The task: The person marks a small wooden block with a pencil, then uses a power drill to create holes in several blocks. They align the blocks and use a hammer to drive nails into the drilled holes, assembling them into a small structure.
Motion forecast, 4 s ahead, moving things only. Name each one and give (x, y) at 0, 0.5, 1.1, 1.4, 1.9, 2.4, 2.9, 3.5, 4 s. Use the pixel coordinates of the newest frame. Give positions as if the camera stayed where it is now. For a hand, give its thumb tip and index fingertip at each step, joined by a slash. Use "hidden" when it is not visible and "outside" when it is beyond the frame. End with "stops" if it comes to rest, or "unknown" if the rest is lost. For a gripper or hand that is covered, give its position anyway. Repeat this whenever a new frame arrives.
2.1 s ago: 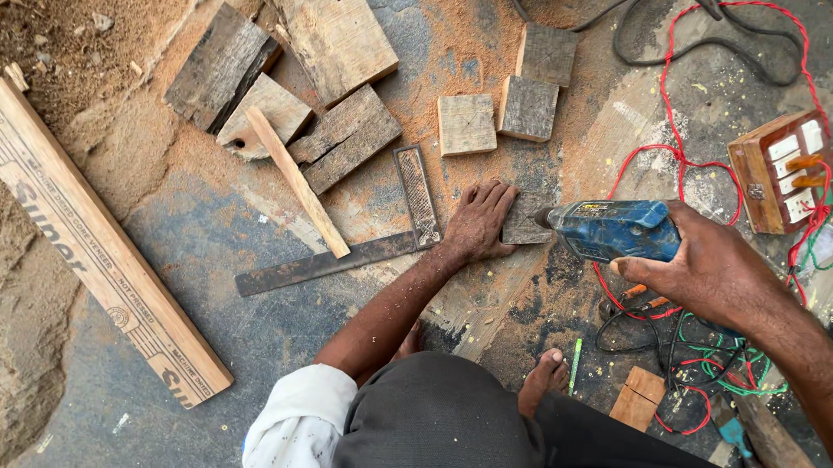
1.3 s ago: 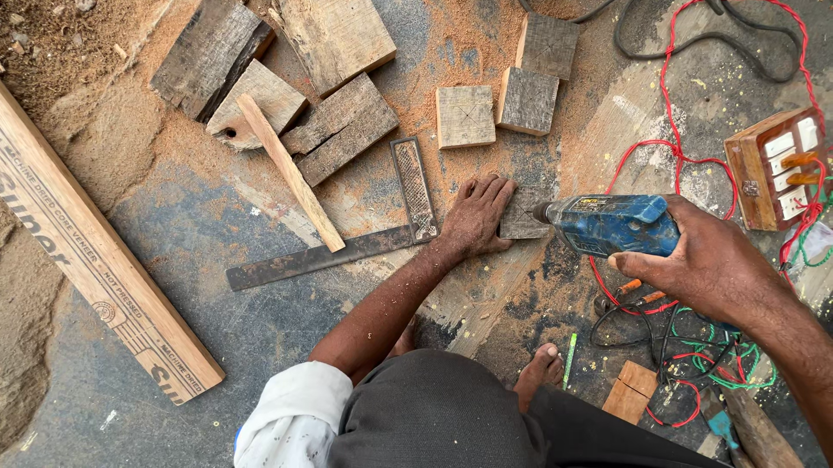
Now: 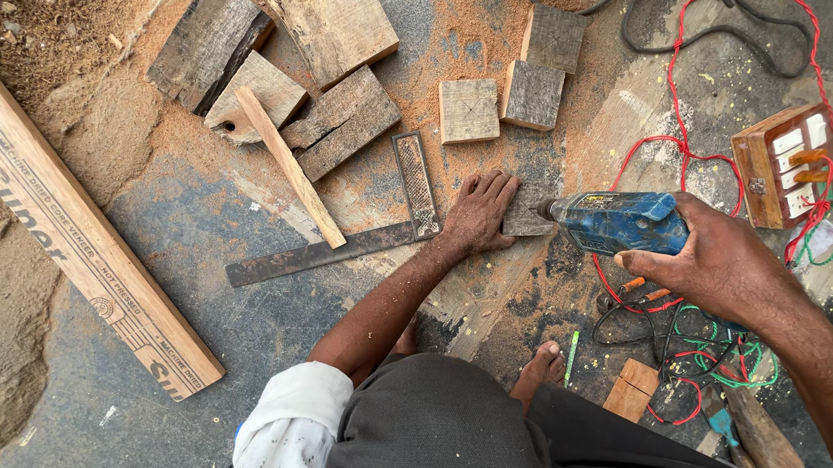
blue power drill: (618, 222) (616, 219) (609, 217) (613, 219) (610, 222) (605, 225) (599, 222) (700, 232) (654, 272)
left hand: (512, 245)/(516, 176) (514, 243)/(515, 176) (512, 244)/(517, 179) (513, 246)/(518, 181) (511, 246)/(516, 183) (511, 248)/(515, 182) (510, 246)/(515, 181) (509, 250)/(511, 171) (649, 228)/(636, 225)
right hand: (623, 264)/(668, 233) (619, 263)/(656, 194) (623, 262)/(663, 188) (624, 264)/(661, 199) (620, 271)/(650, 204) (619, 272)/(647, 204) (608, 265)/(641, 200) (698, 292)/(742, 229) (629, 358)/(747, 310)

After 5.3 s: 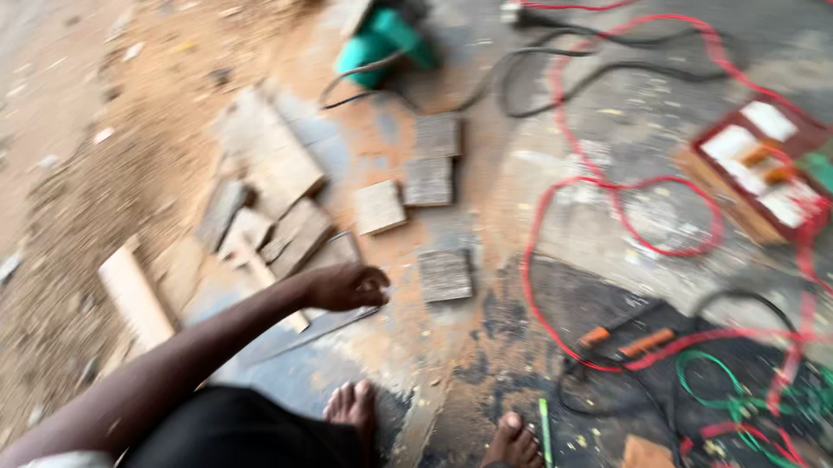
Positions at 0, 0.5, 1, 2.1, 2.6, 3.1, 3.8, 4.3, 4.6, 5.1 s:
square grey wooden block: (445, 274) (445, 274) (445, 274) (445, 274) (446, 268) (443, 268) (443, 268) (443, 268) (433, 264) (423, 278)
left hand: (383, 299)/(385, 286) (363, 295)/(360, 288) (376, 342)/(380, 329) (392, 319)/(402, 300) (433, 298)/(422, 229) (403, 337)/(408, 325) (388, 414)/(389, 428) (388, 414)/(389, 429) (384, 412)/(384, 427) (383, 411)/(383, 425)

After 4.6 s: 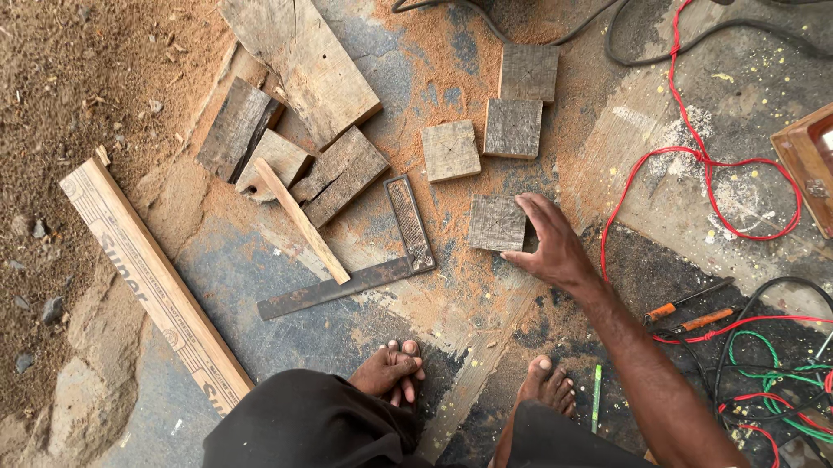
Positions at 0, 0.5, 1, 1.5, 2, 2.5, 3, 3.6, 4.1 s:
thin wooden strip: (302, 221) (302, 221) (302, 221) (302, 221) (302, 221) (302, 221) (373, 233) (404, 242) (504, 255)
left hand: (416, 363)/(416, 378) (416, 363)/(415, 376) (364, 299)/(371, 290) (373, 285)/(379, 275) (397, 284)/(398, 276) (333, 290)/(322, 290) (381, 253)/(383, 262) (407, 260)/(412, 266) (482, 292)/(476, 297)
right hand: (502, 258)/(518, 193) (536, 305)/(538, 292) (502, 394)/(504, 385) (634, 449)/outside (594, 351)/(615, 333) (502, 256)/(500, 196) (510, 264)/(529, 213) (491, 269)/(495, 234) (498, 278)/(494, 269)

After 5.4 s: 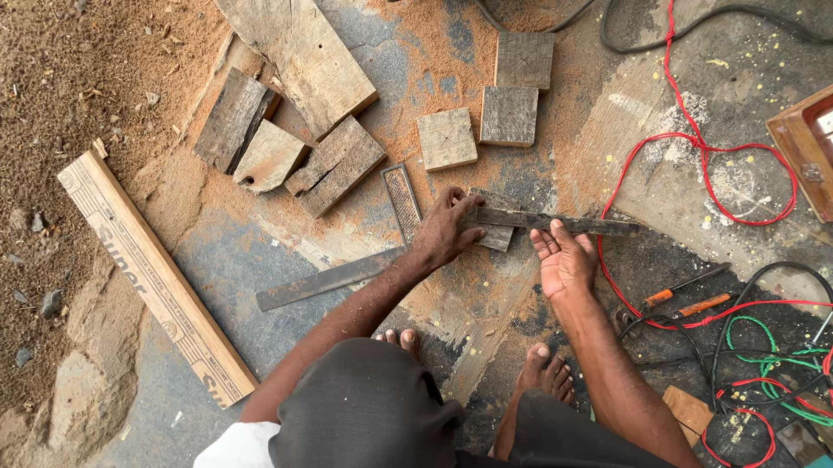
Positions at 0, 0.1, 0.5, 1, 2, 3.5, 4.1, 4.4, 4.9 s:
thin wooden strip: (547, 222) (548, 222) (552, 208) (556, 209) (503, 212) (495, 285) (515, 234) (517, 285) (507, 228)
small dark wood splinter: hidden hidden hidden hidden hidden hidden hidden (523, 265) (607, 109)
left hand: (486, 234)/(481, 201) (487, 234)/(484, 203) (484, 233)/(481, 209) (485, 227)/(486, 226) (495, 223)/(482, 226) (485, 277)/(471, 292) (503, 242)/(490, 254) (494, 271)/(479, 275) (478, 237)/(472, 254)
right hand: (554, 224)/(562, 225) (555, 225)/(564, 228) (553, 208)/(557, 205) (542, 218)/(541, 220) (511, 221)/(522, 215) (491, 309)/(498, 316) (537, 223)/(533, 216) (527, 255)/(523, 262) (563, 207)/(549, 189)

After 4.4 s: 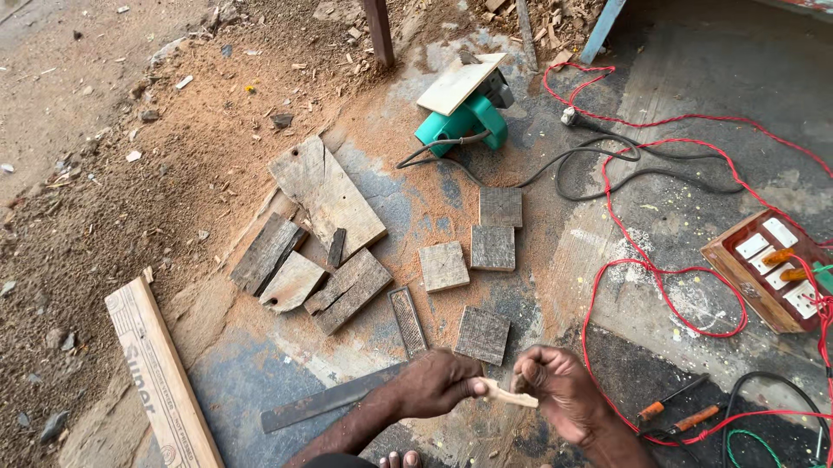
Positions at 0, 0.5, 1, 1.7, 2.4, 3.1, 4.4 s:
thin wooden strip: (505, 393) (493, 338) (486, 370) (481, 325) (473, 330) (473, 333) (464, 357)
small dark wood splinter: (518, 382) (563, 251) stops
left hand: (489, 387)/(477, 393) (471, 353)/(469, 371) (478, 380)/(473, 378) (482, 346)/(489, 322) (453, 324)/(446, 304) (454, 321)/(450, 319) (652, 382)/(651, 372)
right hand: (518, 370)/(515, 377) (542, 324)/(530, 309) (497, 364)/(493, 372) (500, 360)/(498, 330) (498, 349)/(496, 327) (502, 348)/(503, 333) outside

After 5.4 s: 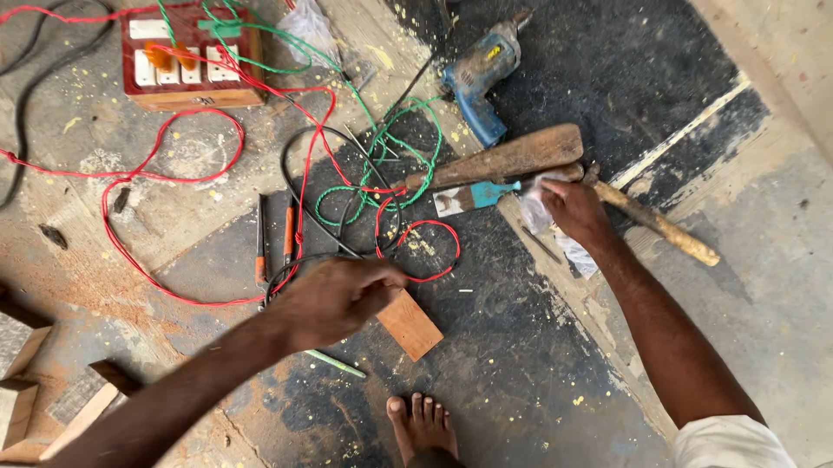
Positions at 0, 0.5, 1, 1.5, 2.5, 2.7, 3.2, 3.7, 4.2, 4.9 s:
thin wooden strip: (81, 421) (81, 421) (81, 421) (81, 421) (81, 421) (81, 421) (81, 421) (81, 421) (44, 367) (67, 388)
wooden-handled hammer: (648, 217) (648, 217) (648, 217) (648, 217) (642, 216) (562, 258) (321, 384) outside outside outside
small metal nails: hidden hidden (519, 274) (465, 290) hidden hidden outside hidden hidden hidden
left hand: (391, 292)/(397, 286) (428, 300)/(433, 292) (509, 281)/(510, 259) (469, 274)/(468, 280) (183, 373)/(187, 368) (8, 459)/(28, 443) outside (171, 429)/(183, 434) (207, 409)/(202, 394) (79, 389)/(82, 385)
right hand: (538, 199)/(535, 188) (560, 213)/(560, 211) (539, 277)/(531, 276) (547, 212)/(548, 208) (621, 214)/(634, 204) (579, 232)/(590, 233) (345, 362)/(341, 342) (262, 350)/(255, 339) (121, 322)/(125, 315) (134, 331)/(138, 322)

